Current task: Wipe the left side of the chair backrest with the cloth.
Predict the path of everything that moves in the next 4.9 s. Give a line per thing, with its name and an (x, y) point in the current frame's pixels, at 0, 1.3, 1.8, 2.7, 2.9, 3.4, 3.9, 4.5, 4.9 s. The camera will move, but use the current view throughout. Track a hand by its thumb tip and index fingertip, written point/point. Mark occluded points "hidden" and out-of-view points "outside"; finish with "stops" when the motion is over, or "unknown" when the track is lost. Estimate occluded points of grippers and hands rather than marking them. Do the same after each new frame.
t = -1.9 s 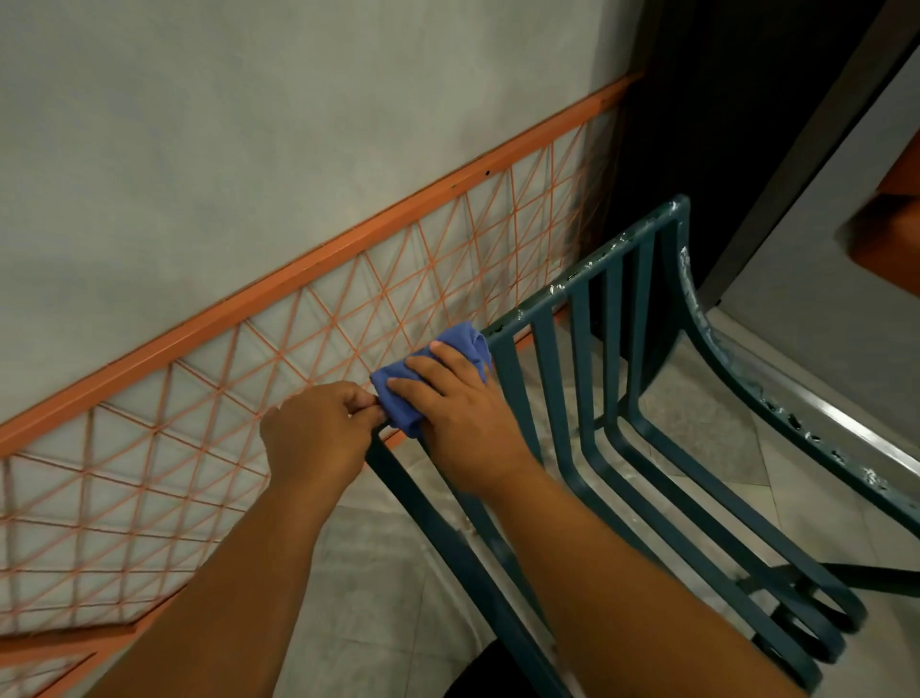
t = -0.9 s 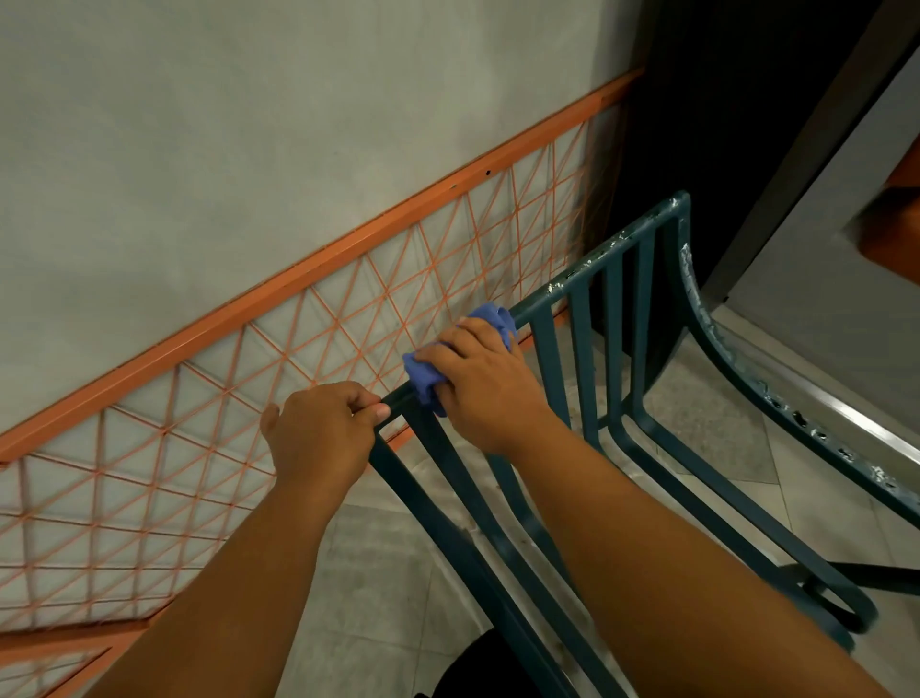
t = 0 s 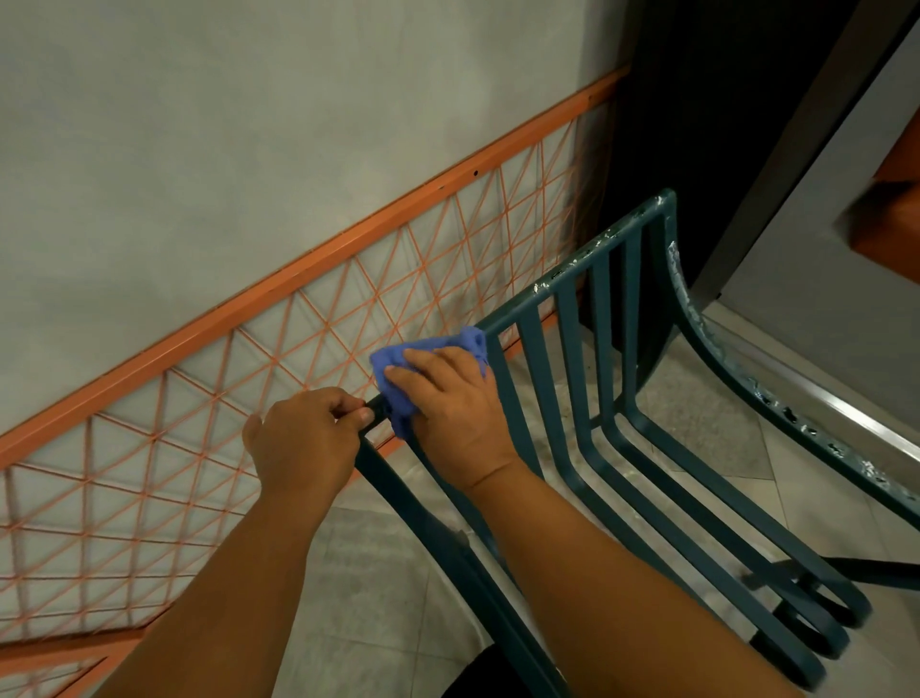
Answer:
blue cleaning cloth: (425, 371) (441, 354) (458, 332) (536, 282) (533, 296) (557, 279) (526, 303) (544, 287) (553, 280)
left hand: (365, 400)/(364, 407) (361, 395)/(363, 406) (396, 362)/(391, 347) (486, 284)/(472, 261) (480, 284)/(471, 262) (461, 291)/(475, 284) (467, 270)/(475, 273) (467, 272)/(477, 273) (470, 273)/(484, 281)
right hand: (410, 395)/(397, 367) (424, 396)/(405, 371) (458, 323)/(443, 309) (519, 299)/(509, 285) (524, 322)/(512, 301) (525, 293)/(520, 277) (497, 329)/(488, 298) (512, 292)/(511, 269) (529, 274)/(548, 240)

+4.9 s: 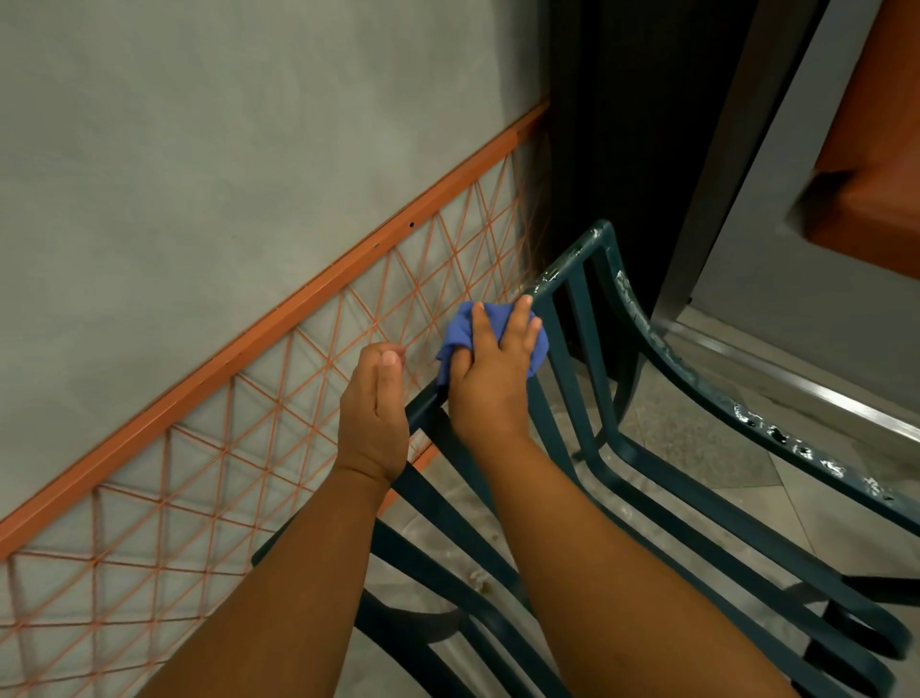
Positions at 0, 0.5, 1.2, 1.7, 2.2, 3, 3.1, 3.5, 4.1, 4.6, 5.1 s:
blue cleaning cloth: (492, 338) (478, 358) (512, 315) (529, 292) (556, 265) (545, 272) (539, 284) (581, 251) (560, 262) (536, 297) (580, 320)
left hand: (387, 356)/(412, 355) (401, 358)/(420, 356) (468, 295)/(469, 287) (484, 295)/(484, 287) (487, 307)/(492, 300) (490, 309)/(491, 317) (488, 310)/(491, 318) (485, 309)/(486, 304) (488, 309)/(491, 306) (485, 312)/(483, 299) (514, 277)/(515, 264)
right hand: (464, 337)/(481, 295) (464, 364)/(477, 313) (500, 324)/(499, 291) (528, 299)/(534, 267) (537, 269)/(550, 241) (525, 279)/(529, 267) (514, 301)/(515, 285) (512, 279)/(533, 288) (528, 269)/(528, 274) (526, 309)/(517, 299) (607, 294)/(623, 279)

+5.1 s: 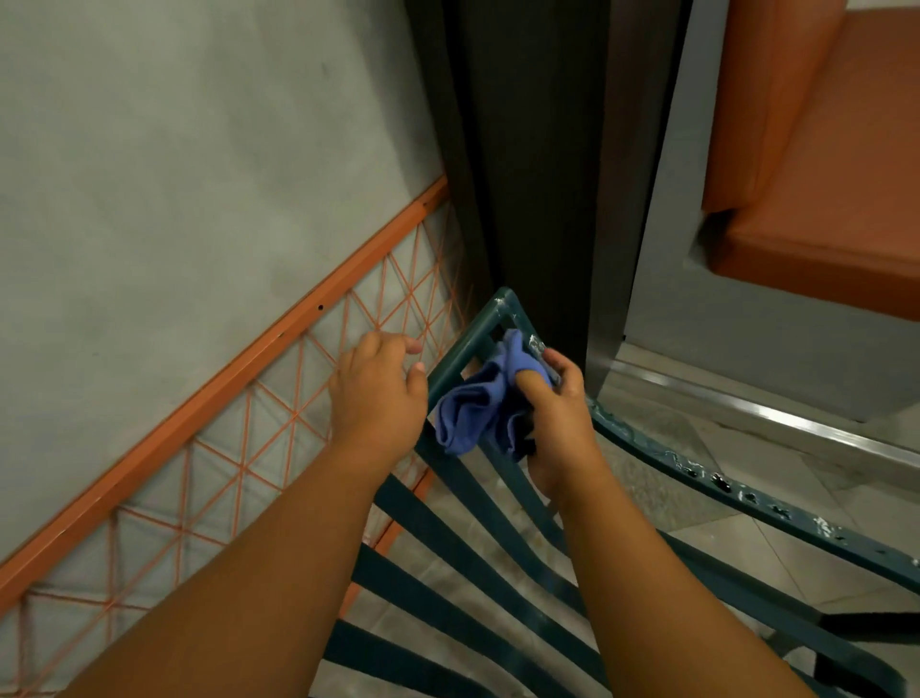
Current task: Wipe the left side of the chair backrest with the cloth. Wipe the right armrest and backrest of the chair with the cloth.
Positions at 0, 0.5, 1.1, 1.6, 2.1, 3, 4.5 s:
blue cleaning cloth: (492, 399) (495, 321) (503, 311) (475, 320) (498, 306) (473, 337) (530, 314)
left hand: (413, 363)/(415, 348) (431, 357)/(429, 358) (431, 357)/(430, 361) (432, 357)/(429, 360) (433, 352)/(432, 358) (429, 360)/(431, 361) (461, 352)/(471, 307)
right hand: (513, 370)/(530, 349) (458, 344)/(451, 307) (446, 313)/(458, 315) (466, 314)/(479, 315) (457, 338)/(456, 335) (453, 369)/(453, 330) (527, 319)/(550, 277)

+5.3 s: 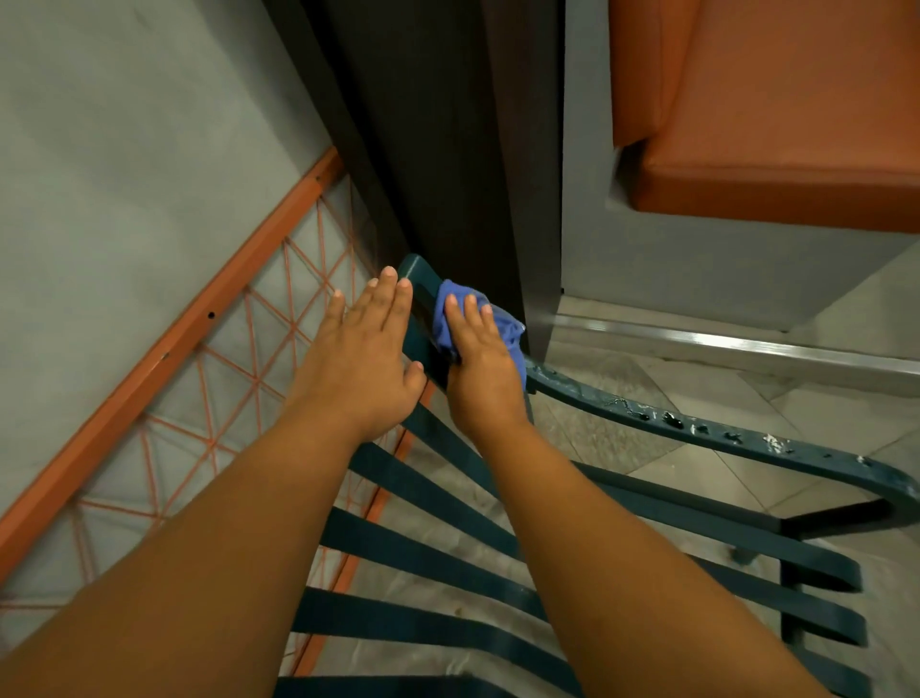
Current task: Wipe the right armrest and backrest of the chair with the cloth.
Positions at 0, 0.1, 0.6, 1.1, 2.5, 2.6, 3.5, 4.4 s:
blue cleaning cloth: (474, 325) (501, 341) (454, 284) (444, 284) (464, 314) (463, 313) (465, 316) (486, 346)
right hand: (462, 358)/(458, 290) (483, 364)/(481, 303) (462, 287)/(447, 255) (442, 271)/(426, 284) (454, 333)/(464, 285) (448, 334)/(459, 285) (470, 340)/(475, 274) (463, 367)/(477, 311)

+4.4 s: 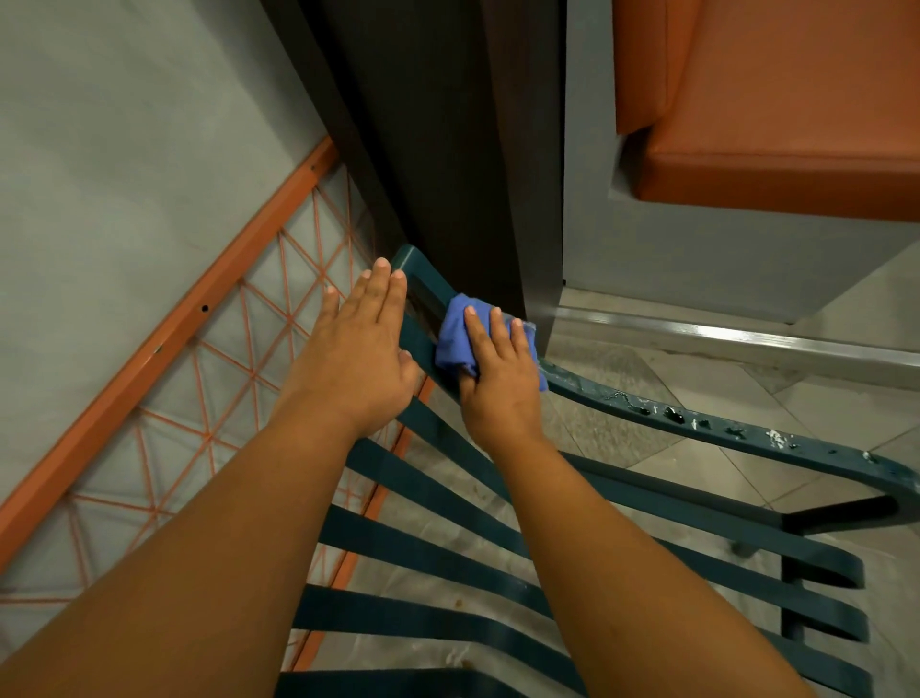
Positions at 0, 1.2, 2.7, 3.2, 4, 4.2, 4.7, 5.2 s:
blue cleaning cloth: (483, 340) (461, 317) (508, 353) (513, 351) (548, 371) (552, 378) (519, 352) (544, 375)
left hand: (406, 341)/(395, 258) (402, 340)/(394, 259) (403, 340)/(396, 260) (453, 358)/(484, 298) (477, 390)/(498, 322) (477, 390)/(500, 323) (472, 385)/(500, 325) (469, 383)/(497, 323)
right hand: (460, 361)/(474, 304) (464, 344)/(464, 291) (512, 372)/(514, 320) (519, 363)/(522, 314) (540, 378)/(545, 332) (544, 395)/(542, 350) (517, 357)/(515, 336) (528, 391)/(535, 337)

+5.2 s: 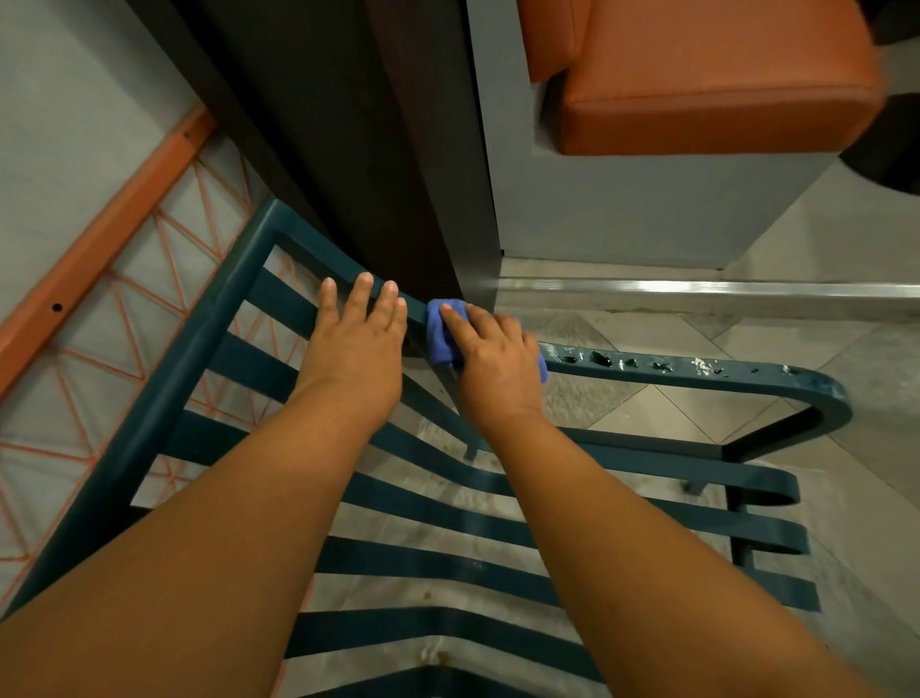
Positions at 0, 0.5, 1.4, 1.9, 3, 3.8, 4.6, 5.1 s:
blue cleaning cloth: (469, 337) (503, 344) (536, 353) (572, 359) (601, 363) (565, 355) (632, 359) (700, 344)
left hand: (382, 355)/(406, 282) (412, 374)/(444, 305) (424, 383)/(460, 309) (438, 393)/(471, 314) (453, 402)/(479, 319) (461, 405)/(486, 323) (455, 398)/(487, 322) (522, 423)/(559, 339)
right hand: (454, 357)/(453, 296) (508, 346)/(502, 304) (526, 356)/(523, 321) (552, 345)/(551, 324) (558, 382)/(542, 332) (530, 350)/(529, 326) (570, 375)/(562, 329) (668, 350)/(669, 306)

